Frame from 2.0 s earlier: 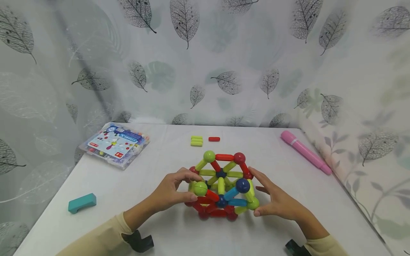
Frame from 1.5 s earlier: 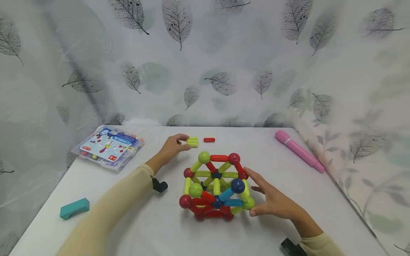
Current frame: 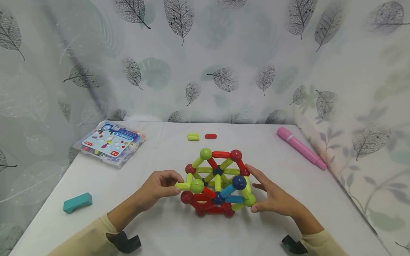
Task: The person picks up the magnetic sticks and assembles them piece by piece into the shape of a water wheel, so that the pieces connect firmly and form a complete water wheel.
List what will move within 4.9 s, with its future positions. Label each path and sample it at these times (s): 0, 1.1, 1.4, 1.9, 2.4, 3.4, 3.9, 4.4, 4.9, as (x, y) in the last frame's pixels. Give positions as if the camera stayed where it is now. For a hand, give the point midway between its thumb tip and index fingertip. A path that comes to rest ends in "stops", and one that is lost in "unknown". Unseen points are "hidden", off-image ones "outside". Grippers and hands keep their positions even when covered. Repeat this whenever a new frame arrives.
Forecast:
lime green magnetic stick: (183, 186) (192, 193) stops
lime green magnetic stick: (193, 139) (193, 139) (193, 139) (193, 139) (194, 139) (183, 147) (187, 157) (189, 164) (194, 169)
left hand: (184, 186) (193, 195) (190, 187) (192, 137) (192, 139) (184, 149) (189, 160) (189, 167) (194, 167)

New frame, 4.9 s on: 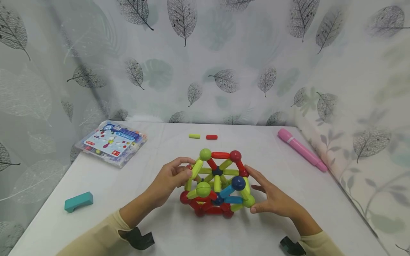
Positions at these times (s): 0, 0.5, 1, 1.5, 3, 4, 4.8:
left hand: (195, 167) (198, 170) (200, 171) (203, 168) (199, 175) (189, 181) (189, 182)
right hand: (249, 187) (248, 186) (248, 186) (248, 186) (248, 186) (218, 136) (219, 135)

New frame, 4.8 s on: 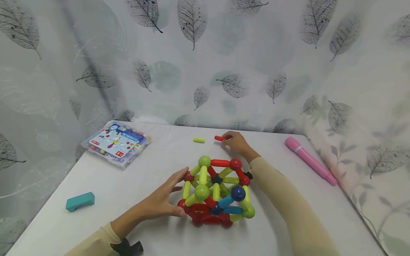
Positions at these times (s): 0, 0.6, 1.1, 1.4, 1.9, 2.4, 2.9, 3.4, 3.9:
lime green magnetic stick: (199, 140) (199, 140) (199, 140) (199, 140) (199, 140) (199, 140) (199, 140) (200, 140) (215, 132)
red magnetic stick: (220, 139) (254, 162) (243, 179) (241, 177) stops
right hand: (224, 140) (252, 165) (245, 183) (242, 182) (238, 181) (234, 139) (202, 139) (203, 140) (217, 134)

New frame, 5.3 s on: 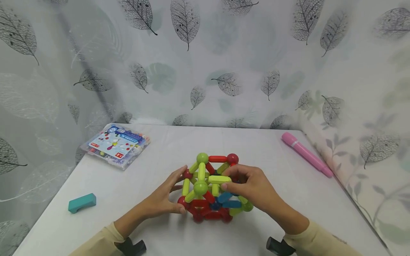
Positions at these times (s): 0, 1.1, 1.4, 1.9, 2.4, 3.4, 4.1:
magnetic water wheel structure: (215, 188) (215, 189) (216, 189) (216, 188) (216, 188) (214, 178) hidden
lime green magnetic stick: (190, 196) (190, 196) (190, 196) (190, 196) (190, 196) (191, 185) hidden
lime green magnetic stick: (202, 172) (202, 172) (202, 172) (202, 172) (202, 172) (201, 163) hidden
lime green magnetic stick: (220, 179) (221, 186) (220, 188) (221, 188) (219, 187) (218, 176) hidden
right hand: (224, 182) (223, 187) (223, 189) (225, 191) (223, 189) (244, 179) unknown

